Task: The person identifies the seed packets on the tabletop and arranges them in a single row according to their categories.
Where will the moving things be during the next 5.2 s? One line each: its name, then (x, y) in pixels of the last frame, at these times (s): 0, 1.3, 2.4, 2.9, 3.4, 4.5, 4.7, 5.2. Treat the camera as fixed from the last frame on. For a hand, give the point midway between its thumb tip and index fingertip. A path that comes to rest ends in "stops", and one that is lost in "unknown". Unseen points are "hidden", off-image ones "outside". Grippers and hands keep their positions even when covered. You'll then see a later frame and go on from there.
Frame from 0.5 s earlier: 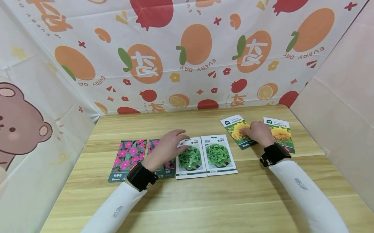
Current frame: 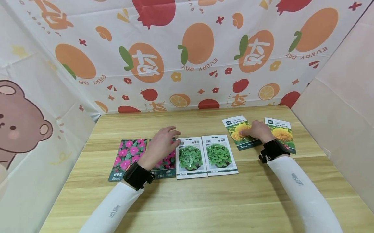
yellow sunflower seed packet: (241, 133) (250, 141) (248, 152) stops
left hand: (177, 140) (173, 138) (172, 139) (180, 141) (213, 150) (241, 171) stops
right hand: (247, 134) (263, 139) (261, 151) (264, 152) (270, 147) (287, 139) (287, 140) (292, 139)

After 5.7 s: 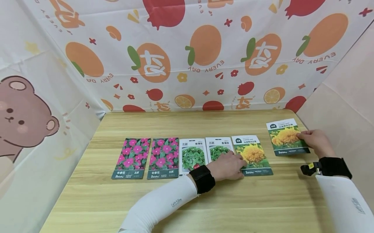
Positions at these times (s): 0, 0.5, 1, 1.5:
yellow sunflower seed packet: (287, 137) (284, 134) (283, 143) (282, 151)
left hand: (246, 174) (247, 174) (232, 160) (203, 147)
right hand: (304, 137) (301, 133) (298, 141) (297, 150)

